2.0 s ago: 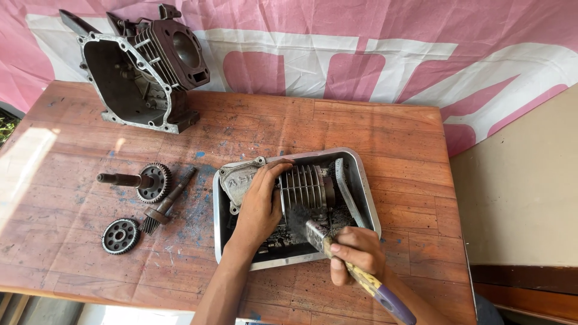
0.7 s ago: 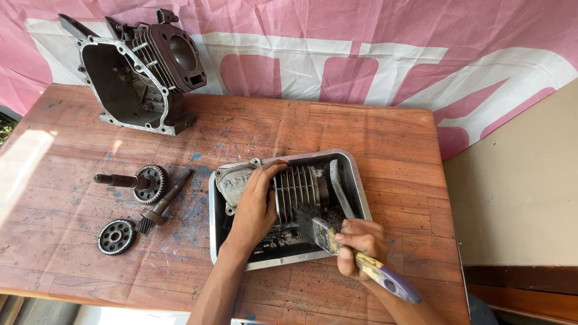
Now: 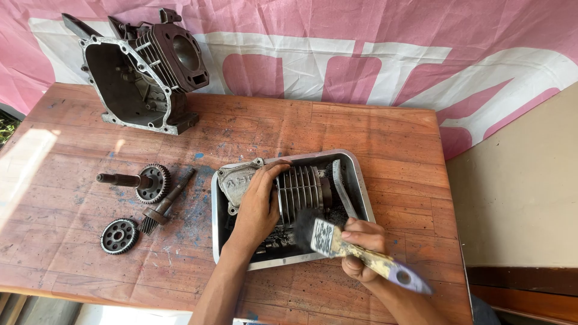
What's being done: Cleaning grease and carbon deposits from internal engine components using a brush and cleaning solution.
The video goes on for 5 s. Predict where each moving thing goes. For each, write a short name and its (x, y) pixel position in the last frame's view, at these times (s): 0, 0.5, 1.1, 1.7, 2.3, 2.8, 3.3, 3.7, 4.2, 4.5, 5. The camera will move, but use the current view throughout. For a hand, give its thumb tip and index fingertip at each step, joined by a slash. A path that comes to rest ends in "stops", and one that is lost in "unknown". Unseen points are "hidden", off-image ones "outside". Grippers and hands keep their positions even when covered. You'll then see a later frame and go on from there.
paintbrush with yellow and purple handle: (357, 252) (350, 238) (365, 232) (372, 228) (383, 196) (386, 199) (385, 212) (386, 218) (386, 218) (390, 209) (362, 245)
left hand: (273, 193)/(285, 167) (274, 195)/(286, 167) (272, 190)/(279, 163) (311, 224)/(301, 177) (305, 216)/(288, 176) (305, 219)/(292, 176) (306, 219)/(292, 176) (302, 215)/(266, 163) (297, 204)/(277, 164) (290, 198)/(280, 163) (283, 194)/(282, 164)
right hand: (350, 257)/(348, 241) (341, 243)/(345, 228) (355, 231)/(359, 228) (364, 227)/(370, 225) (379, 196)/(380, 185) (382, 200)/(381, 190) (385, 203)/(381, 202) (382, 209)/(377, 211) (384, 208)/(384, 210) (387, 200)/(387, 199) (345, 248)/(355, 234)

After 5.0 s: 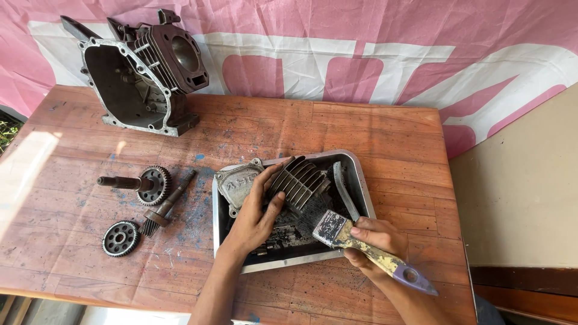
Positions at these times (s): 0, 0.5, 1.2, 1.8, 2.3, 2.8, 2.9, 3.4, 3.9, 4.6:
paintbrush with yellow and purple handle: (361, 246) (359, 254) (355, 253) (357, 245) (357, 237) (368, 222) (359, 236) (353, 244) (354, 248) (352, 241)
left hand: (281, 195)/(280, 165) (295, 233)/(290, 172) (302, 229)/(276, 167) (308, 231)/(280, 168) (310, 231)/(284, 170) (310, 231)/(282, 168) (308, 230)/(282, 169) (311, 232)/(283, 169) (310, 232)/(283, 171) (314, 238)/(288, 174)
right hand: (345, 249)/(354, 235) (344, 245)/(351, 240) (337, 248)/(349, 243) (344, 237)/(356, 238) (351, 231)/(362, 236) (362, 214)/(372, 218) (352, 225)/(362, 233) (357, 225)/(368, 234) (346, 240)/(351, 242) (347, 233)/(355, 240)

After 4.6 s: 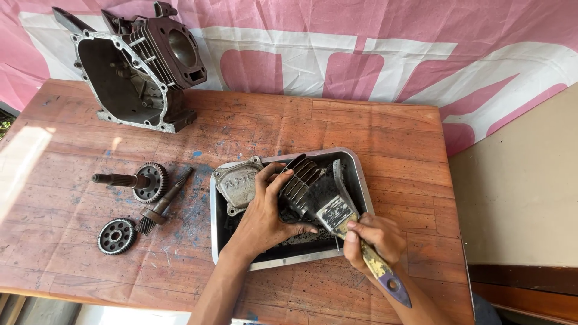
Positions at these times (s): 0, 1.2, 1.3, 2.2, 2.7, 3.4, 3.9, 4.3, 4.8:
paintbrush with yellow and purple handle: (354, 238) (353, 250) (355, 252) (362, 248) (367, 243) (350, 252) (376, 226) (364, 242) (380, 230)
left hand: (315, 234)/(289, 170) (310, 232)/(288, 165) (311, 236)/(287, 166) (310, 228)/(291, 166) (304, 228)/(283, 166) stops
right hand: (349, 229)/(356, 237) (345, 239)/(352, 247) (345, 241)/(352, 246) (351, 235)/(361, 245) (357, 231)/(365, 235) (331, 249)/(341, 251) (362, 209)/(380, 207) (343, 229)/(356, 225) (369, 213)/(384, 214)

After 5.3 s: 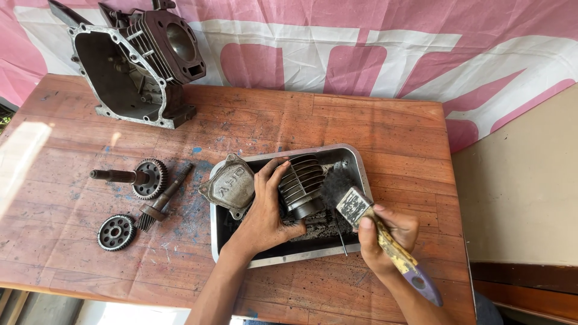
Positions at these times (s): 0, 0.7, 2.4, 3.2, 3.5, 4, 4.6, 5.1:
paintbrush with yellow and purple handle: (377, 232) (339, 258) (355, 241) (369, 229) (371, 228) (356, 241) (342, 245) (341, 247)
right hand: (364, 219)/(384, 214) (323, 243)/(335, 245) (341, 225)/(354, 230) (354, 214)/(370, 216) (354, 215)/(362, 212) (338, 248)/(342, 224) (322, 267)/(331, 233) (318, 266)/(328, 236)

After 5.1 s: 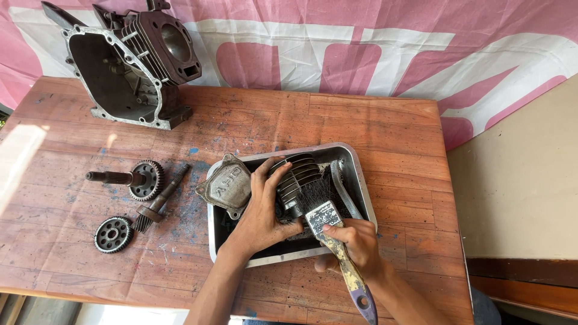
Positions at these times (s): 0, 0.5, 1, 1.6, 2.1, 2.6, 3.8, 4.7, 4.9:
paintbrush with yellow and purple handle: (338, 246) (356, 235) (356, 232) (355, 234) (355, 236) (359, 235) (360, 236) (375, 230) (371, 234)
left hand: (303, 226)/(287, 164) (300, 224)/(290, 167) (299, 225)/(300, 173) (301, 227)/(304, 175) (301, 227)/(307, 182) (300, 228)/(309, 184) (302, 226)/(311, 185) (301, 218)/(307, 178) (303, 218)/(312, 183)
right hand: (316, 265)/(325, 234) (338, 225)/(347, 224) (342, 213)/(350, 206) (341, 216)/(352, 201) (340, 219)/(350, 214) (344, 220)/(354, 212) (343, 219)/(354, 210) (364, 213)/(372, 204) (362, 218)/(371, 209)

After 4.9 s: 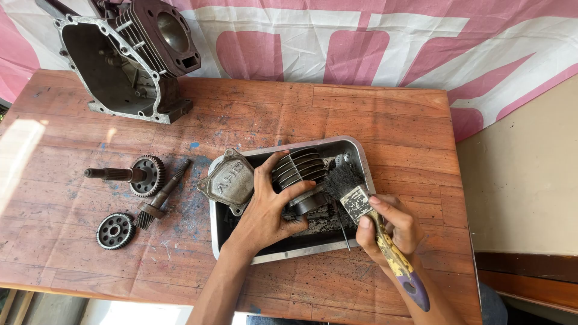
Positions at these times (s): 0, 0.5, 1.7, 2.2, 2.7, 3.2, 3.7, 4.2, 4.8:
left hand: (305, 215)/(313, 179) (305, 216)/(316, 178) (304, 215)/(308, 177) (306, 216)/(311, 179) (306, 214)/(310, 180) (307, 214)/(300, 187) (307, 213)/(315, 181) (307, 213)/(299, 186) (309, 214)/(306, 187)

